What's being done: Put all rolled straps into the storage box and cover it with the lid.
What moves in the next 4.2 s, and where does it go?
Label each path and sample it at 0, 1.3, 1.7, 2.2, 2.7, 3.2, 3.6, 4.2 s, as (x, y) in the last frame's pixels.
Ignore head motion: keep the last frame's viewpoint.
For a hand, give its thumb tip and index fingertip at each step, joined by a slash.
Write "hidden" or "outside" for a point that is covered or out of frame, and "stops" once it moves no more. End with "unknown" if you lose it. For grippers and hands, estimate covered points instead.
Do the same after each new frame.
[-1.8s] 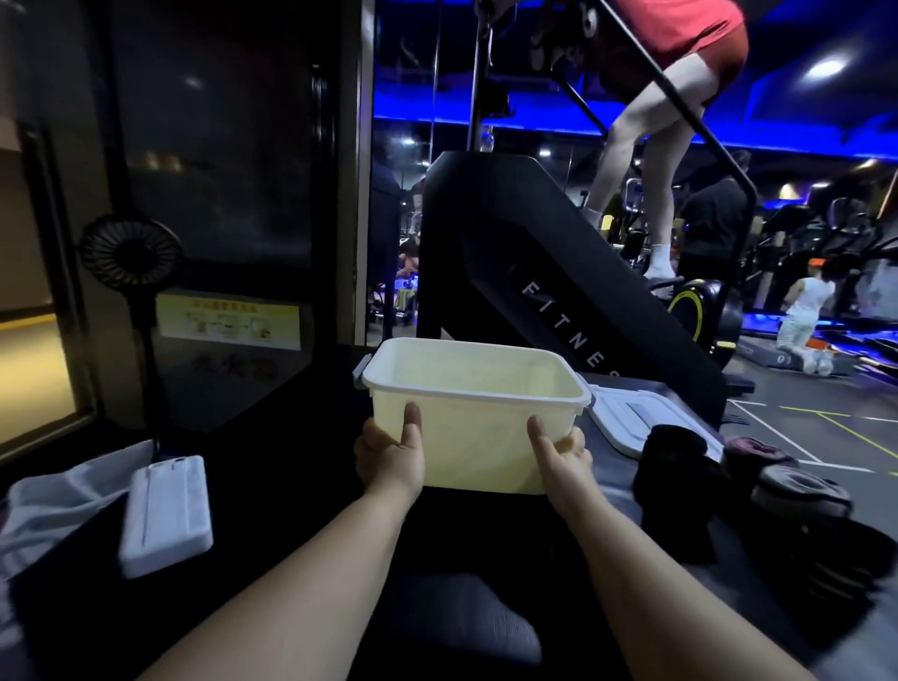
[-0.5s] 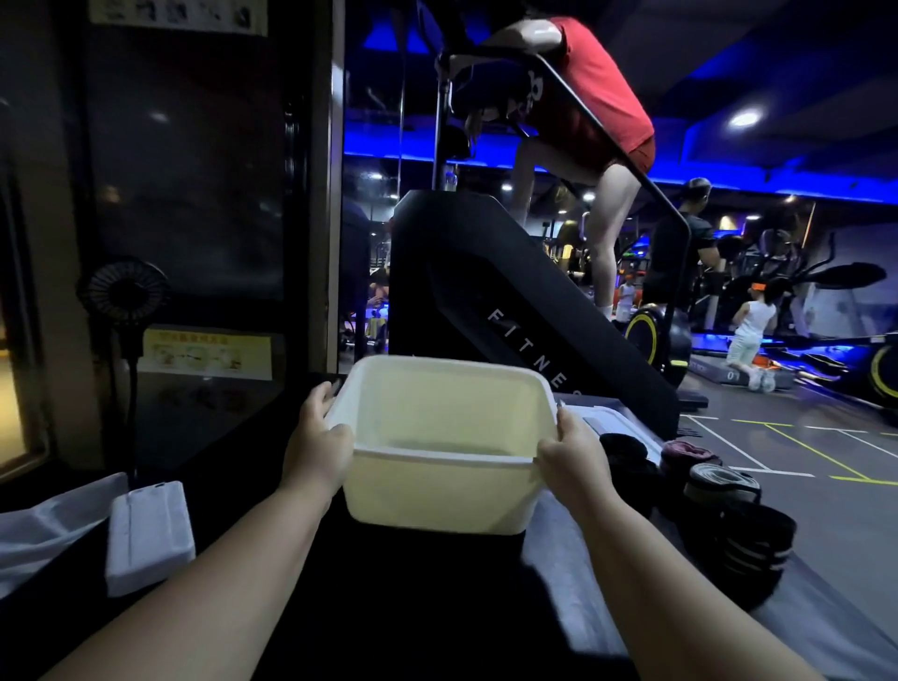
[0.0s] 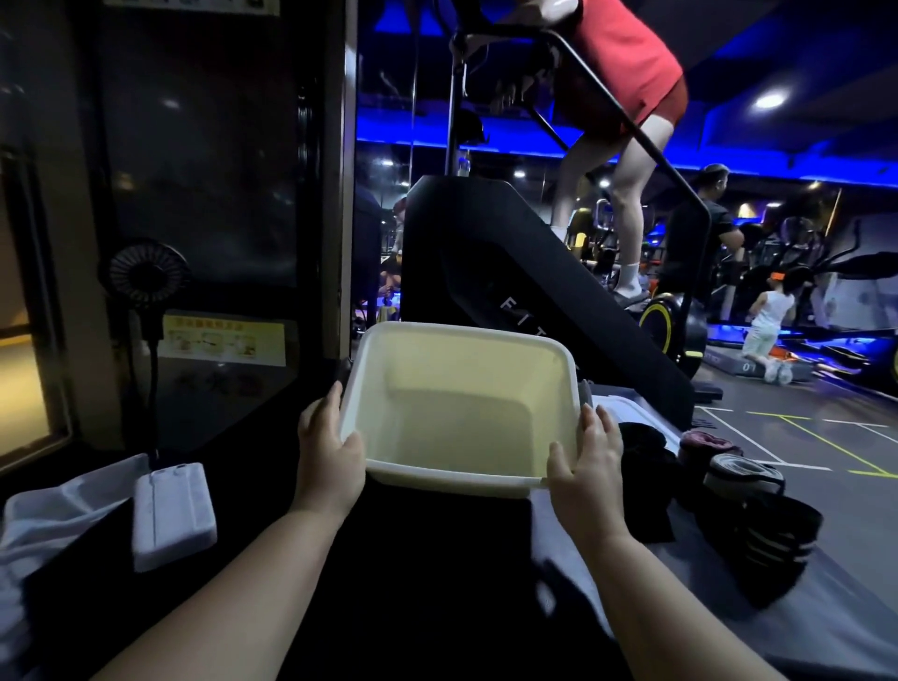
translucent plastic storage box: (460, 409) (465, 435) (468, 420) (465, 407) stops
plain black rolled strap: (647, 477) (647, 477) (647, 477) (647, 477) (647, 477) (647, 477) (641, 487) (602, 487)
left hand: (348, 433)/(334, 384) (353, 448)/(330, 433) (366, 434)/(342, 416) (376, 421)/(351, 405) (412, 428)/(374, 415) (592, 465)/(571, 466) (624, 444)/(621, 465) (584, 448)/(580, 476)
right hand: (556, 445)/(586, 407) (561, 474)/(600, 440) (569, 446)/(589, 434) (550, 462)/(579, 412) (557, 442)/(567, 424) (654, 461)/(660, 445) (660, 453)/(682, 449) (624, 454)/(611, 471)

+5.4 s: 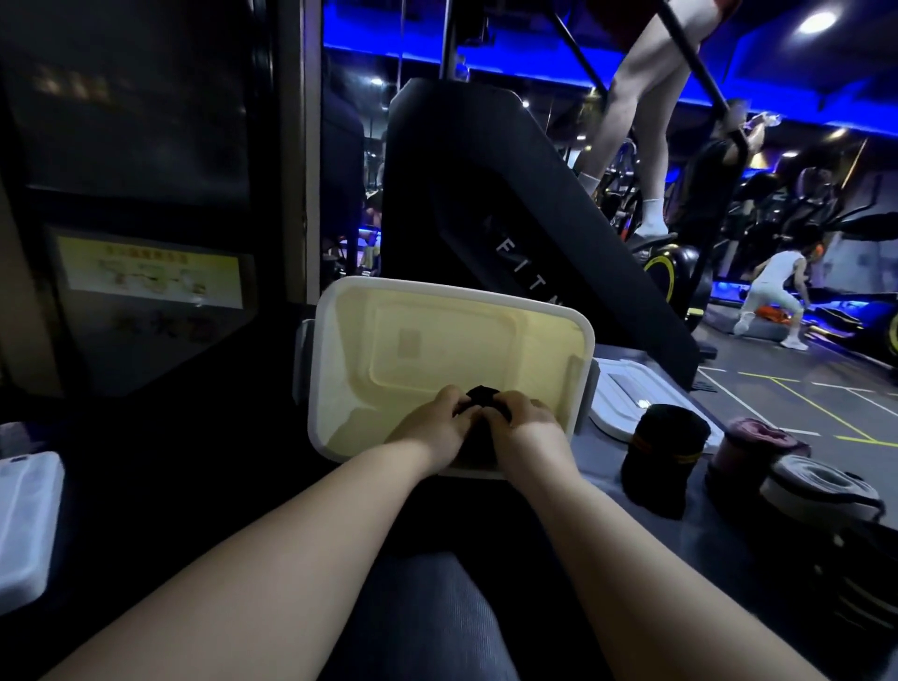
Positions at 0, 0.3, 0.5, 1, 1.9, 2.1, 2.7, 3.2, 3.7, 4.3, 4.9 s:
plain black rolled strap: (481, 418) (483, 410) (484, 407) (486, 404) (490, 404) (492, 403) (497, 397) stops
black rolled strap with orange stripe: (665, 449) (665, 449) (665, 449) (665, 449) (665, 449) (665, 449) (665, 449) (664, 458) (646, 485) (554, 486) (422, 430)
left hand: (479, 406)/(469, 406) (474, 403)/(472, 394) (476, 398)/(473, 390) (478, 399)/(475, 388) (484, 399)/(478, 389) (483, 392)/(474, 389) (627, 445)/(614, 460) (651, 409)/(637, 420) (630, 437)/(619, 449) (539, 430)/(539, 457) (405, 408)/(394, 397)
right hand: (490, 404)/(494, 394) (502, 396)/(501, 384) (501, 397)/(497, 381) (506, 396)/(501, 379) (509, 400)/(500, 383) (502, 397)/(502, 380) (703, 457)/(702, 440) (687, 438)/(709, 430) (675, 429)/(667, 477) (577, 438)/(572, 467) (416, 427)/(420, 400)

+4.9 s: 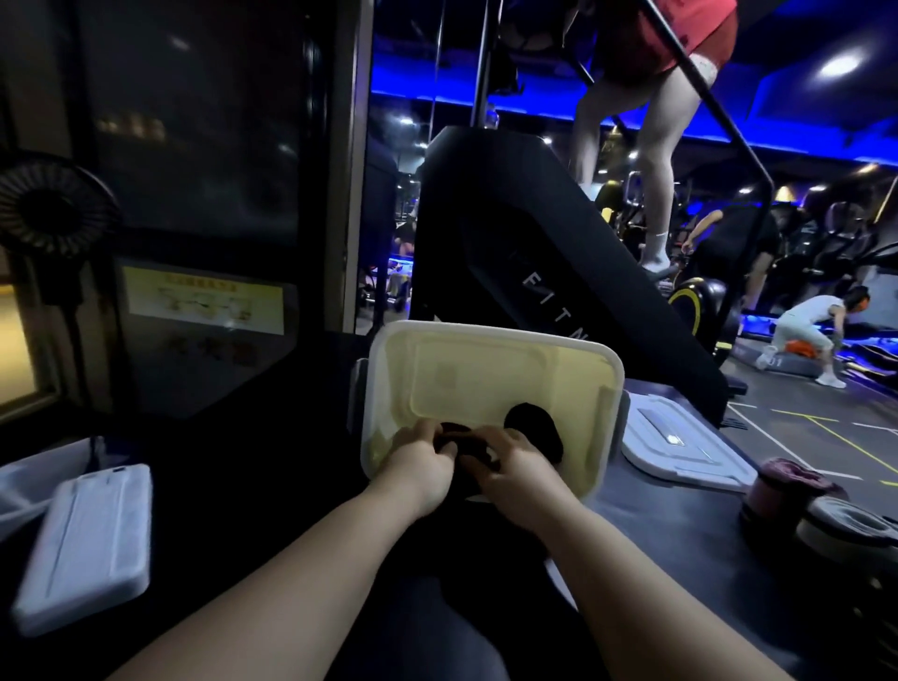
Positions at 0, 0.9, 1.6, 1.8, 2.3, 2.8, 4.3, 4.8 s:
black rolled strap with orange stripe: (464, 458) (482, 436) (482, 432) (481, 431) (484, 433) (478, 427) stops
black rolled strap with white stripes: outside outside outside outside outside outside (838, 640) (604, 555)
left hand: (449, 436)/(437, 425) (479, 424)/(468, 417) (489, 421)/(470, 411) (479, 419)/(465, 408) (478, 418)/(466, 406) (524, 480)/(509, 463) (836, 566)/(814, 611) (597, 498)/(596, 546)
right hand: (461, 455)/(463, 430) (490, 437)/(493, 408) (492, 431)/(499, 412) (491, 430)/(498, 410) (496, 433)/(498, 411) (565, 484)/(552, 469) outside/(869, 634) (641, 517)/(637, 540)

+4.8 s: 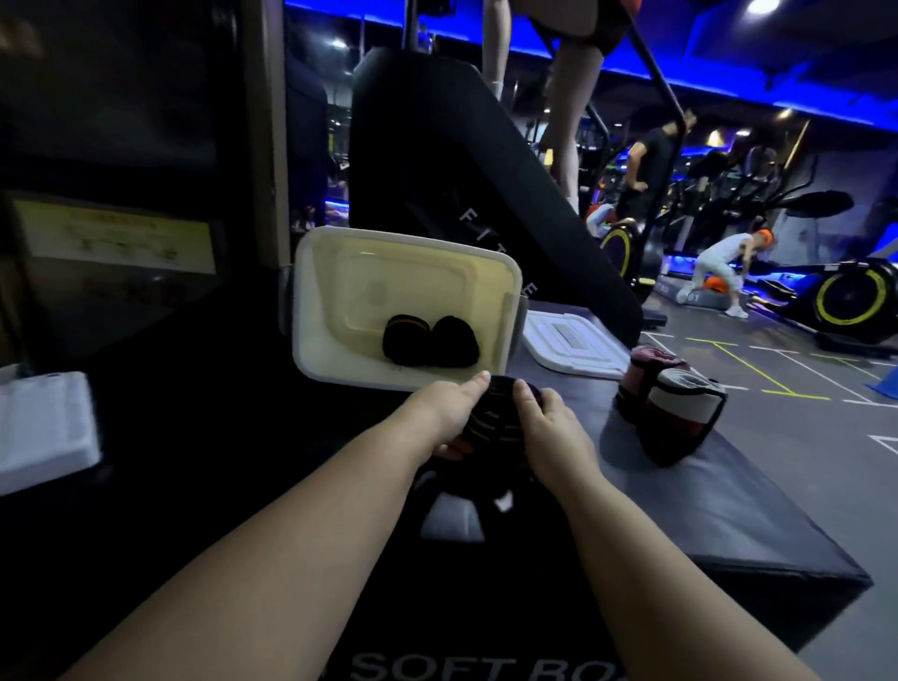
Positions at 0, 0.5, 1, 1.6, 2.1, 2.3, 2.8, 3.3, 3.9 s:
black rolled strap with white stripes: (497, 418) (398, 373) (357, 335) (364, 340) (361, 333) (363, 333) (357, 334) stops
left hand: (488, 372)/(488, 410) (379, 340)/(377, 351) (339, 325)/(343, 311) (340, 326)/(359, 309) (369, 316)/(370, 318) (371, 324)/(375, 316) (371, 325)/(376, 318) (384, 329)/(379, 313) (579, 393)/(563, 401)
right hand: (520, 382)/(520, 404) (402, 348)/(405, 352) (368, 334)/(373, 315) (373, 336)/(396, 315) (402, 329)/(405, 312) (404, 330)/(406, 312) (406, 333)/(406, 314) (414, 336)/(416, 311) (665, 389)/(665, 373)

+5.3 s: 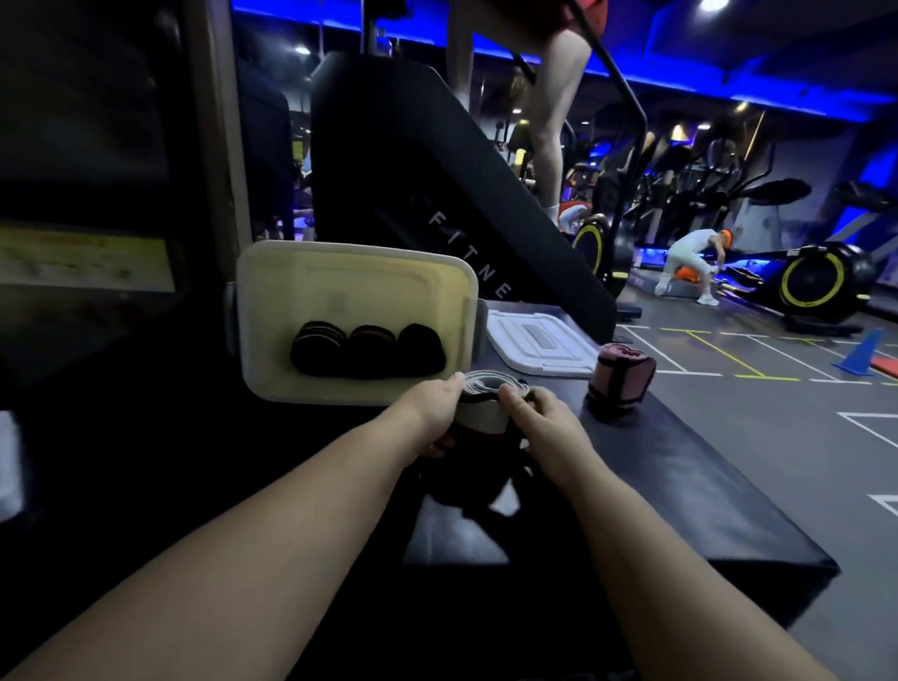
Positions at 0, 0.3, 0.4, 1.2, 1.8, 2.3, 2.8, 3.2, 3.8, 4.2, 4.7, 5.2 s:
gray and red rolled strap: (487, 410) (435, 405) (427, 403) (381, 312) (389, 309) (392, 310) (391, 312) (388, 311) (389, 313) (390, 319) (391, 320) (389, 311)
left hand: (460, 371)/(471, 398) (409, 369)/(427, 403) (398, 368)/(421, 402) (360, 300)/(369, 288) (371, 296)/(382, 283) (378, 290)/(383, 278) (374, 291)/(384, 283) (376, 299)/(379, 280) (376, 303)/(379, 286) (376, 308)/(382, 292) (375, 309)/(380, 295) (400, 356)/(384, 340)
right hand: (499, 384)/(501, 406) (440, 379)/(442, 400) (431, 378)/(440, 399) (396, 308)/(403, 299) (397, 298)/(395, 283) (405, 298)/(402, 287) (409, 304)/(403, 304) (399, 308)/(397, 284) (399, 304)/(388, 289) (404, 304)/(391, 295) (404, 307)/(392, 297) (424, 332)/(420, 327)

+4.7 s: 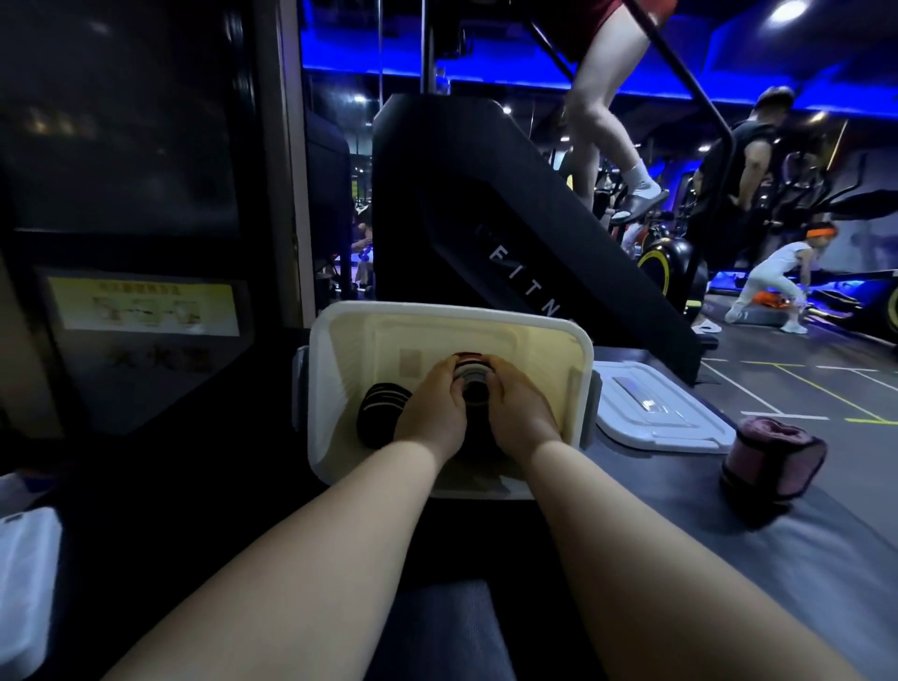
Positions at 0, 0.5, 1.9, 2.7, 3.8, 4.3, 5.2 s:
pink rolled strap: (772, 462) (772, 462) (751, 458) (661, 502) (427, 444) (385, 360) (412, 364)
left hand: (458, 373)/(460, 354) (492, 436)/(469, 411) (727, 419)/(702, 433) (634, 459)/(612, 472) (387, 406)/(391, 439) (371, 348)/(365, 361) (417, 350)/(415, 335)
right hand: (490, 369)/(474, 356) (527, 410)/(518, 400) (787, 426)/(752, 463) (689, 459)/(671, 515) (437, 423)/(444, 446) (405, 354)/(396, 329) (454, 367)/(468, 350)

